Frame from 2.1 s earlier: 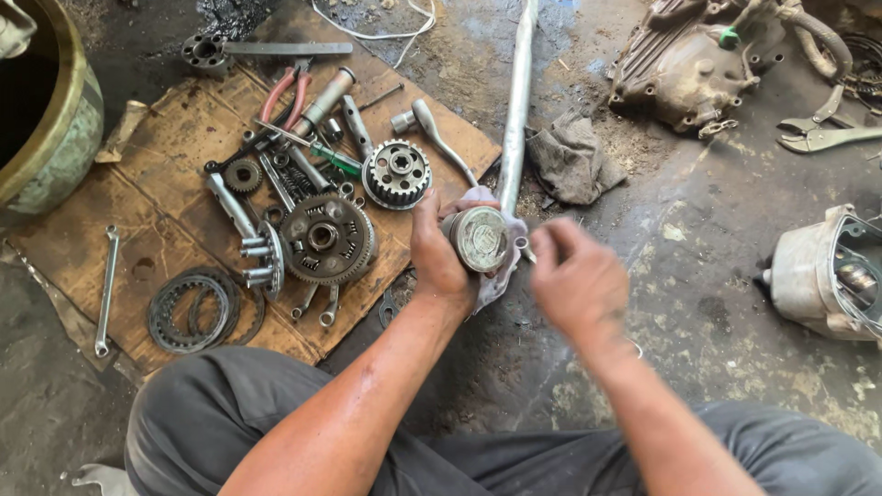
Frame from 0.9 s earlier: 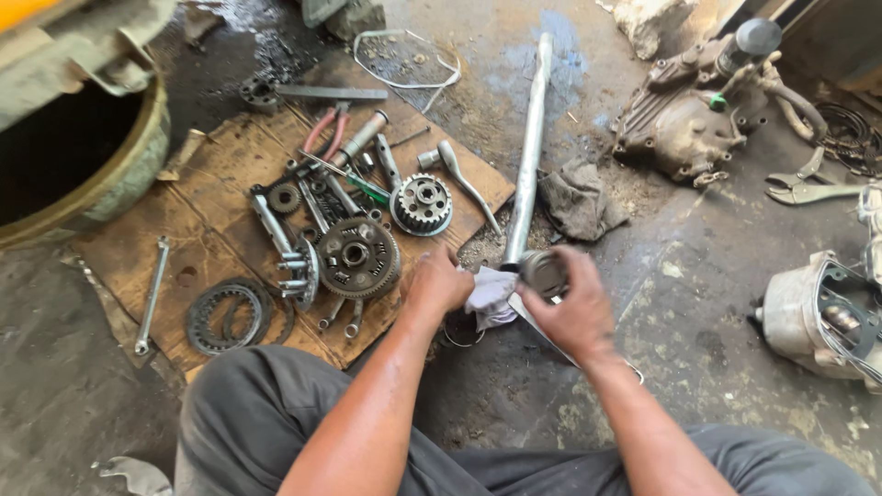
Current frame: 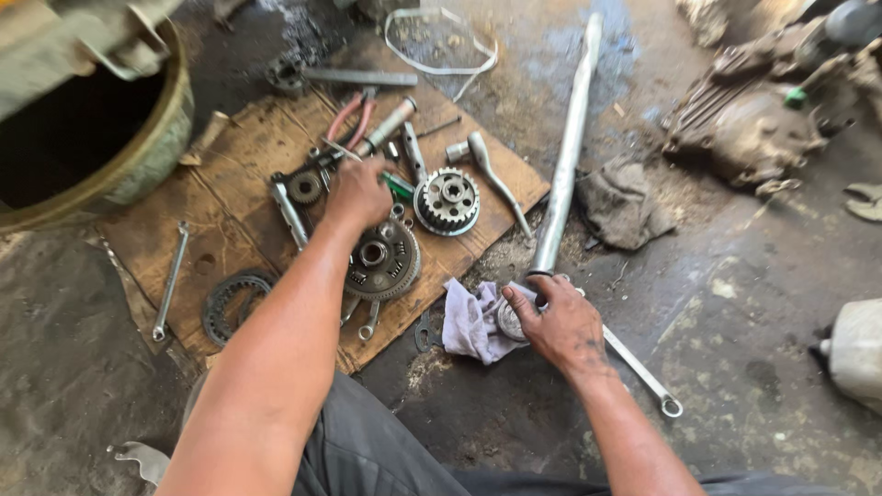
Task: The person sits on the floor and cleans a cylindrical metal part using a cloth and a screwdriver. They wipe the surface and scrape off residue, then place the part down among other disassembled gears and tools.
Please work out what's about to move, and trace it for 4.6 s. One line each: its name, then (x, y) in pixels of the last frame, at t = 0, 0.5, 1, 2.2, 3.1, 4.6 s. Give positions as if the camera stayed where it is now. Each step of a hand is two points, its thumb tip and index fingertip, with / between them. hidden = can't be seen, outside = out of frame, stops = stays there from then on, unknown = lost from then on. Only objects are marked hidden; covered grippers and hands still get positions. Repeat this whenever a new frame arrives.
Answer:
cylindrical metal part: (517, 316) (518, 310) (518, 310) (548, 353) stops
green-handled screwdriver: (383, 176) (381, 163) (364, 139) (531, 259) (516, 291) (539, 309)
red-handled pliers: (354, 116) (354, 116) (385, 122) (744, 374) (694, 337) (680, 355)
left hand: (381, 191)/(391, 171) (372, 184)/(366, 173) (365, 158)/(349, 145) (546, 269)/(546, 250) (535, 301)/(528, 300) (548, 323)/(548, 307)
right hand: (506, 294)/(528, 281) (503, 302)/(524, 290) (502, 302)/(523, 294) (728, 320)/(709, 329) (683, 303)/(651, 287) (648, 323)/(636, 282)

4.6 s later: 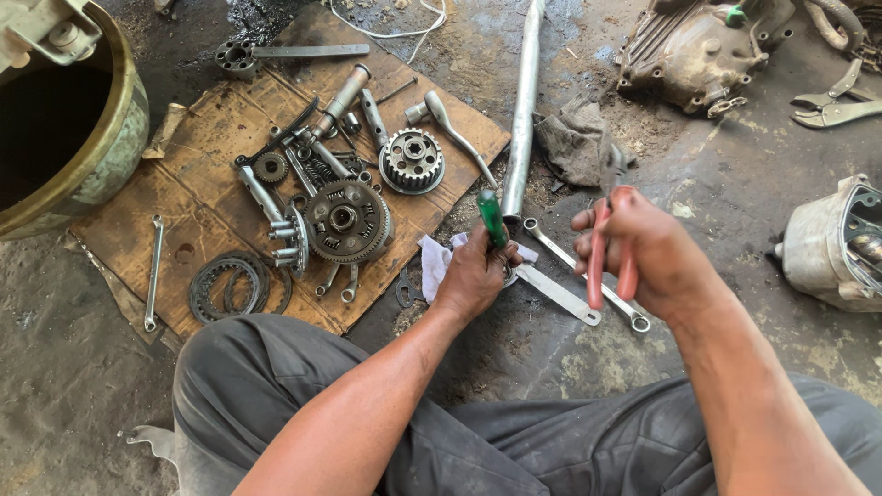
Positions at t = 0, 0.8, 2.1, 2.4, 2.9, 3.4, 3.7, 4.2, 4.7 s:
green-handled screwdriver: (495, 231) (486, 224) (507, 248) (495, 225) (503, 227) (520, 239) (498, 218) stops
red-handled pliers: (613, 237) (660, 188) (521, 244) (690, 157) (653, 169) (573, 202) (680, 151) (659, 160) (516, 229)
right hand: (599, 227)/(588, 192) (655, 229)/(659, 135) (552, 252)/(549, 213) (663, 213)/(699, 106) (642, 221)/(658, 121) (548, 253)/(537, 177) (656, 209)/(698, 101) (646, 210)/(678, 107) (537, 251)/(552, 218)

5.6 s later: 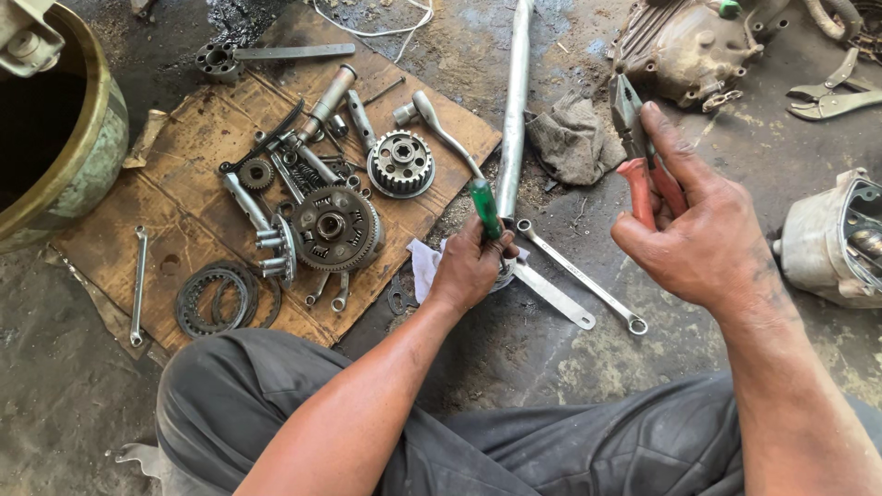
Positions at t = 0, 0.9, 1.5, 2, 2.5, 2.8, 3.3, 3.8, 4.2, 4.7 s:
green-handled screwdriver: (489, 220) (513, 244) (495, 222) (502, 225) (512, 242) (489, 216) (495, 216) (500, 226) (481, 203) (499, 211)
red-handled pliers: (641, 157) (535, 223) (649, 149) (633, 149) (557, 220) (669, 140) (645, 137) (532, 215) (639, 167) (599, 192)
left hand: (508, 236)/(506, 230) (515, 254)/(522, 230) (512, 236)/(510, 230) (516, 241)/(517, 232) (511, 247)/(515, 232) (507, 232)/(505, 228) (512, 232)/(511, 223) (511, 235)/(509, 223) (501, 215)/(496, 214) (515, 230)/(512, 227)
right hand: (629, 213)/(651, 107) (556, 249)/(576, 221) (629, 207)/(669, 102) (614, 208)/(647, 90) (558, 235)/(554, 154) (638, 193)/(692, 83) (617, 195)/(662, 77) (541, 229)/(540, 156) (626, 215)/(640, 120) (600, 232)/(596, 146)

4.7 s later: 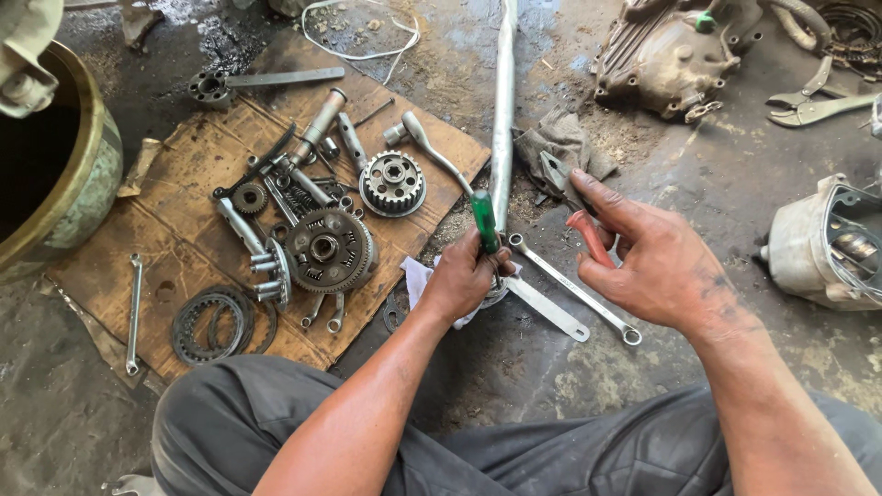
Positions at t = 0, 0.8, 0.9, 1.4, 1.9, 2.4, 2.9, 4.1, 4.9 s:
green-handled screwdriver: (487, 231) (509, 245) (509, 252) (501, 237) (506, 244) (501, 242) (510, 255) (503, 242) (492, 234)
red-handled pliers: (582, 214) (576, 210) (531, 253) (623, 207) (599, 216) (600, 215) (780, 179) (646, 173) (658, 177)
left hand: (503, 250)/(501, 246) (508, 267)/(519, 243) (510, 272)/(523, 246) (503, 259)/(509, 246) (501, 264)/(513, 252) (507, 264)/(512, 250) (509, 274)/(514, 263) (507, 266)/(511, 256) (499, 258)/(506, 244)
right hand: (584, 253)/(576, 169) (579, 237)/(613, 207) (552, 276)/(568, 223) (623, 257)/(628, 169) (601, 261)/(596, 179) (602, 259)/(599, 174) (623, 250)/(645, 137) (619, 221)/(666, 116) (624, 228)/(677, 126)

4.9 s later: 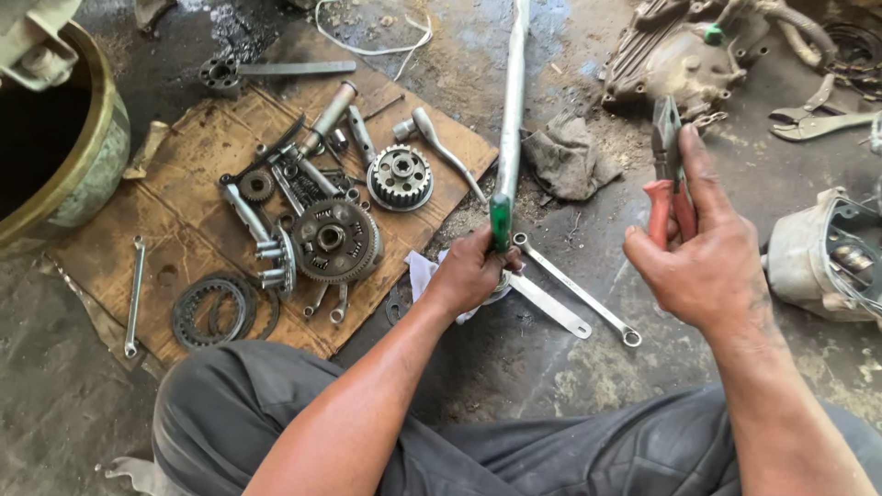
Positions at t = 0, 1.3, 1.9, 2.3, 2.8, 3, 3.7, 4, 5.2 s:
cylindrical metal part: (499, 285) (499, 285) (499, 285) (499, 285) (479, 264) (475, 264) (481, 273) stops
pale lavender cloth: (425, 277) (425, 277) (425, 277) (425, 277) (460, 290) stops
green-handled screwdriver: (500, 230) (514, 259) (488, 220) (467, 196) (458, 202) (466, 226) (433, 196) (452, 214) (490, 241)
red-handled pliers: (670, 178) (517, 237) (660, 164) (623, 222) (525, 271) (523, 267) (570, 226) (600, 225) (646, 124)
left hand: (505, 253)/(513, 240) (515, 265)/(523, 248) (501, 239)/(503, 230) (481, 222)/(477, 220) (463, 235)/(456, 233) (452, 247)/(448, 235) (459, 207)/(472, 217) (473, 240)/(479, 237) (494, 266)/(500, 266)
right hand: (634, 227)/(691, 129) (559, 253)/(547, 192) (635, 216)/(679, 120) (592, 251)/(608, 221) (507, 280)/(511, 263) (504, 278)/(507, 256) (553, 236)/(551, 215) (581, 235)/(574, 206) (600, 213)/(606, 104)

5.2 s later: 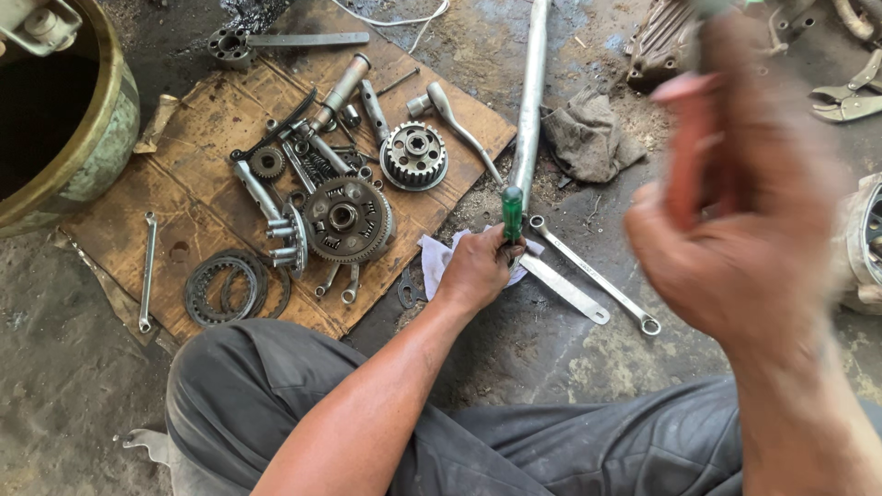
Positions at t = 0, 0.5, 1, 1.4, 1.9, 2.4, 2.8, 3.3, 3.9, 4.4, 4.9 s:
green-handled screwdriver: (511, 222) (478, 202) (489, 204) (504, 214) (471, 203) (489, 211) (499, 213) (474, 203) (489, 210) (499, 214) (451, 186)
red-handled pliers: (703, 96) (642, 147) (650, 142) (725, 83) (616, 140) (620, 139) (721, 87) (600, 150) (611, 145) (637, 129) (642, 144)
left hand: (514, 249)/(520, 249) (500, 235)/(506, 233) (502, 238)/(510, 236) (506, 243)/(513, 241) (497, 234)/(504, 234) (501, 244)/(511, 242) (499, 246)/(510, 243) (504, 238)/(508, 238) (498, 246)/(506, 244) (503, 248)/(509, 243) (488, 215)/(490, 212)
right hand: (639, 196)/(659, 73) (634, 226)/(645, 111) (644, 216)/(655, 102) (671, 181)/(719, 51) (618, 216)/(618, 103) (628, 207)/(627, 95) (653, 170)/(700, 59) (601, 224)/(606, 117) (612, 219)/(620, 105) (545, 210)/(582, 143) (626, 222)/(668, 115)

